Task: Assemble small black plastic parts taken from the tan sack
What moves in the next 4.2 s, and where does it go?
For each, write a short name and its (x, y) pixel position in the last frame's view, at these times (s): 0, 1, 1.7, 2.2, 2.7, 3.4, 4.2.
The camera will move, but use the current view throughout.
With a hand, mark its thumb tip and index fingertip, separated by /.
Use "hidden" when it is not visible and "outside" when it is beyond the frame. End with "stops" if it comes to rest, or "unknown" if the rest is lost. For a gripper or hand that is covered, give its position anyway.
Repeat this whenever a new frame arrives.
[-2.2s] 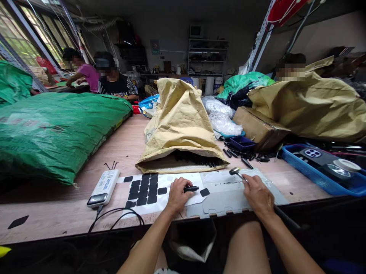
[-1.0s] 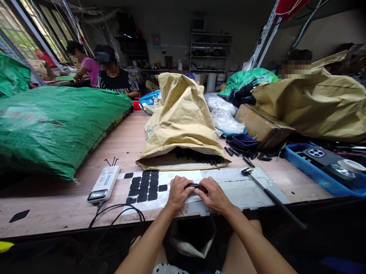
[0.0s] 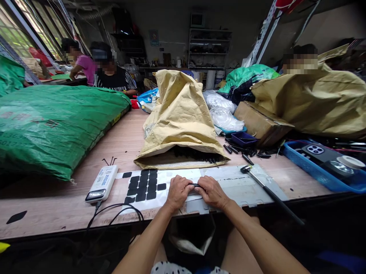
small mallet with black handle: (271, 193) (271, 193) (271, 193) (271, 193) (270, 192) (225, 206) (254, 196)
left hand: (193, 186)/(194, 186) (198, 237)/(199, 227) (178, 153)/(175, 156) (193, 184)/(193, 182) (195, 187)/(195, 184) (196, 187)/(195, 184) (195, 184)/(195, 183)
right hand: (196, 188)/(199, 190) (206, 181)/(209, 184) (208, 179)/(210, 184) (208, 179)/(212, 185) (250, 172)/(254, 169) (213, 192)/(205, 182) (239, 178)/(236, 172)

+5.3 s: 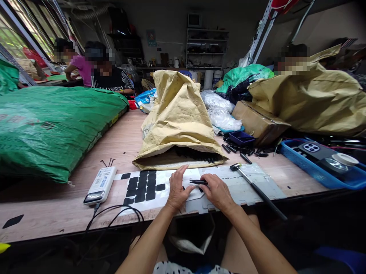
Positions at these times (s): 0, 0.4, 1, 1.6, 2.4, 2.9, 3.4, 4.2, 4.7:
left hand: (193, 185)/(188, 167) (194, 185)/(196, 181) (192, 186)/(195, 183) (192, 186)/(194, 183) (193, 185)/(194, 183) (192, 185)/(194, 183) (191, 186)/(193, 184) (187, 233)/(189, 231) (203, 229)/(204, 227)
right hand: (203, 185)/(200, 182) (203, 186)/(203, 185) (199, 187)/(201, 189) (197, 185)/(200, 187) (196, 184)/(198, 189) (196, 189)/(198, 185) (202, 184)/(202, 179) (215, 175)/(215, 173) (215, 176)/(215, 173)

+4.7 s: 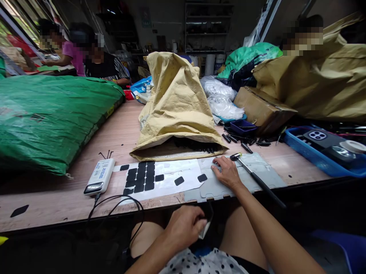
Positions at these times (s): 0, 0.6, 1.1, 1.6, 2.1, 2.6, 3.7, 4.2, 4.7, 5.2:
small mallet with black handle: (256, 179) (256, 179) (256, 179) (256, 179) (257, 179) (223, 198) (266, 183) (263, 181) stops
left hand: (200, 216)/(201, 214) (180, 140)/(177, 143) (188, 174)/(188, 169) (191, 178)/(191, 174) (191, 179)/(191, 175) (192, 179)/(192, 175) (188, 179)/(190, 175) (188, 179)/(190, 176) (192, 179)/(192, 176) (193, 177)/(193, 176)
right hand: (213, 166)/(213, 163) (214, 164)/(213, 163) (214, 165)/(214, 163) (214, 165)/(213, 164) (242, 163)/(246, 166) (208, 177)/(202, 171) (249, 165)/(248, 162) (192, 181)/(192, 176) (193, 178)/(195, 180) (195, 177)/(197, 180)

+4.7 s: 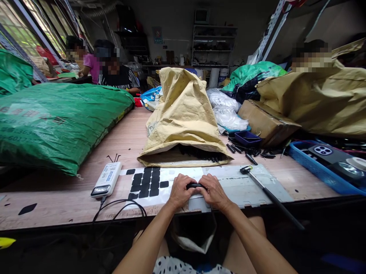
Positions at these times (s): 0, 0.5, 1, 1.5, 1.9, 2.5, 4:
right hand: (198, 187)/(200, 189) (200, 186)/(203, 189) (198, 187)/(203, 191) (198, 186)/(201, 189) (200, 186)/(202, 187) (218, 176)/(216, 171) (218, 177)/(216, 173)

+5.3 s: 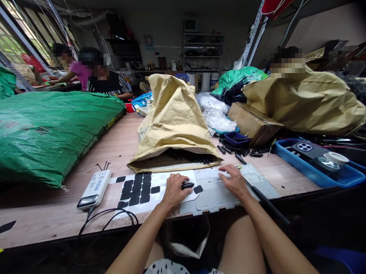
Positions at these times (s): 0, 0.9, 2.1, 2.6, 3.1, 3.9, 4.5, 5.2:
small mallet with black handle: (259, 194) (218, 198) (255, 188) stops
right hand: (222, 174)/(220, 171) (205, 188)/(198, 177) (210, 179)/(209, 174) (191, 186)/(194, 188) (192, 183)/(194, 185) (190, 184)/(195, 189) (190, 187)/(194, 192) (192, 188)/(193, 186)

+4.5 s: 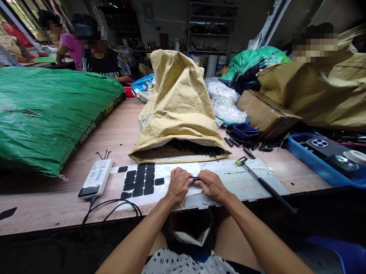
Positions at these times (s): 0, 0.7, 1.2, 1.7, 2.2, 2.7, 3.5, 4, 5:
small black plastic tube part: (196, 179) (195, 178) (195, 178) (195, 180) (194, 179) (195, 179) (197, 179) (197, 179) (209, 234)
left hand: (192, 179)/(194, 180) (193, 179)/(194, 178) (194, 180)/(195, 178) (194, 182)/(195, 180) (192, 179)/(194, 178) (193, 180)/(194, 178) (194, 179)/(195, 180) (194, 177)/(191, 187) (208, 234)/(206, 232)
right hand: (195, 181)/(200, 185) (197, 181)/(199, 180) (197, 183)/(198, 181) (197, 182)/(202, 185) (197, 181)/(202, 184) (197, 182)/(203, 185) (197, 183)/(199, 182) (198, 181)/(200, 183) (207, 171)/(206, 170)

